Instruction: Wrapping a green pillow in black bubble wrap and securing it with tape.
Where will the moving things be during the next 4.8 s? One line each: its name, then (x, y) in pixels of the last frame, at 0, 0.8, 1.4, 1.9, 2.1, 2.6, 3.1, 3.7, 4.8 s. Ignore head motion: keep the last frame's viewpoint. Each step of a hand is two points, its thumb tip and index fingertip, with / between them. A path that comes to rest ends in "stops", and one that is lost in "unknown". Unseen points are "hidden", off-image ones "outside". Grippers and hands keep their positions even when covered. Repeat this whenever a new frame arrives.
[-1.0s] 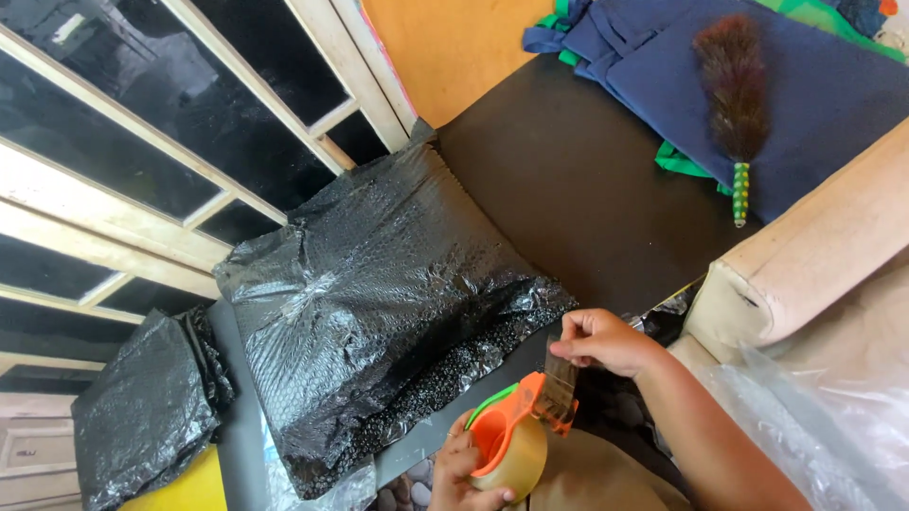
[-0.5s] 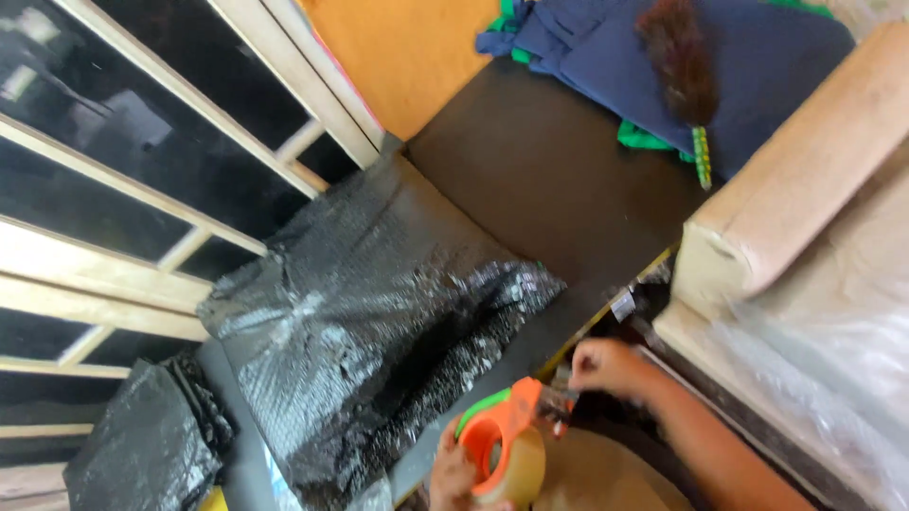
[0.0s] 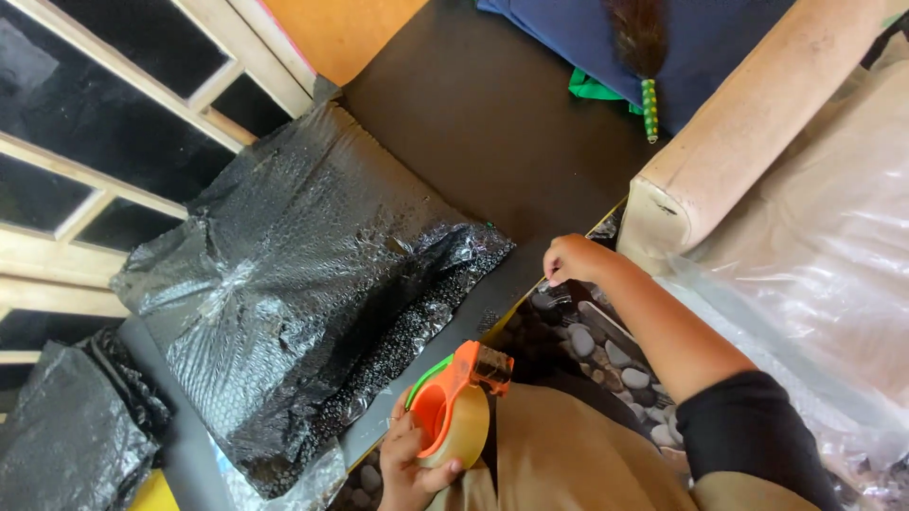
orange tape dispenser with tape roll: (453, 412) (470, 387) (460, 386) (427, 414) (424, 417) (425, 395) (443, 364) (446, 371) (409, 415)
clear tape strip: (554, 291) (548, 277) (540, 272) stops
clear tape strip: hidden hidden hidden hidden hidden hidden (484, 338) (480, 310) (500, 372)
left hand: (458, 456)/(431, 454) (486, 420)/(463, 432) (464, 419)/(454, 399) (433, 457)/(430, 433) (428, 460)/(414, 448) (432, 424)/(421, 421) (446, 394)/(436, 397) (444, 401)/(432, 401) (412, 462)/(395, 439)
right hand: (551, 285)/(550, 282) (544, 271)/(540, 268) (520, 247)/(529, 245) (465, 375)/(466, 361) (463, 380)/(469, 379) (465, 373)/(479, 370) (493, 329)/(517, 324) (484, 294)/(499, 289) (502, 360)/(509, 363)

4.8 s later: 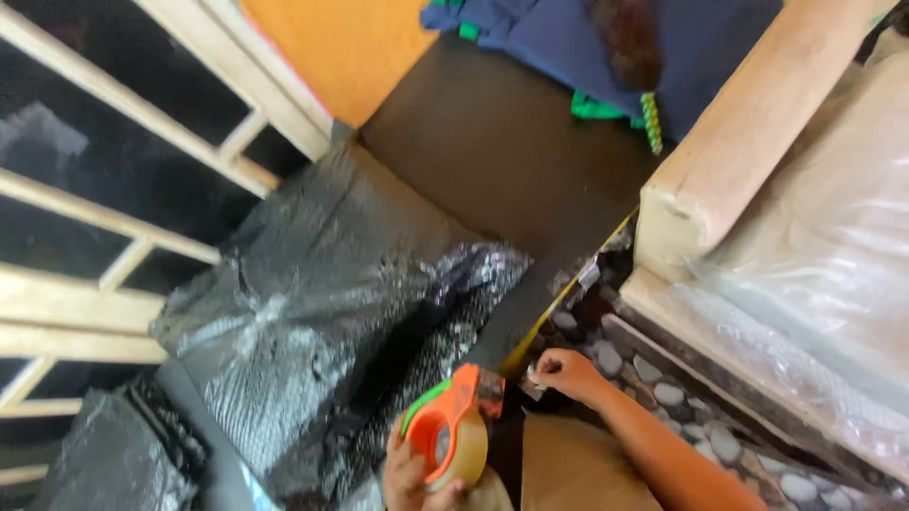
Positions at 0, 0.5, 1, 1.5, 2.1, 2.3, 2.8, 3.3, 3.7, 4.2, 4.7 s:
orange tape dispenser with tape roll: (447, 430) (467, 408) (464, 399) (458, 404) (439, 410) (441, 410) (447, 392) (480, 366) (487, 359) (467, 375) (457, 406)
clear tape strip: (534, 383) (556, 317) (547, 302) (545, 299) (543, 285) (543, 285) (543, 285) (543, 285) hidden hidden hidden
left hand: (455, 478)/(435, 456) (474, 442)/(462, 435) (475, 428)/(461, 438) (466, 431)/(456, 437) (450, 439)/(429, 451) (454, 441)/(432, 452) (458, 409)/(428, 437) (492, 395)/(471, 405) (503, 388)/(486, 393) (478, 393)/(460, 410) (432, 433)/(428, 448)
right hand: (533, 374)/(540, 376) (552, 315)/(552, 317) (549, 307)/(548, 309) (546, 300)/(546, 281) (478, 368)/(472, 339) (473, 367)/(475, 359) (481, 370)/(493, 370) (511, 326)/(522, 325) (525, 311)/(535, 306) (515, 308)/(531, 305) (483, 328)/(499, 323)

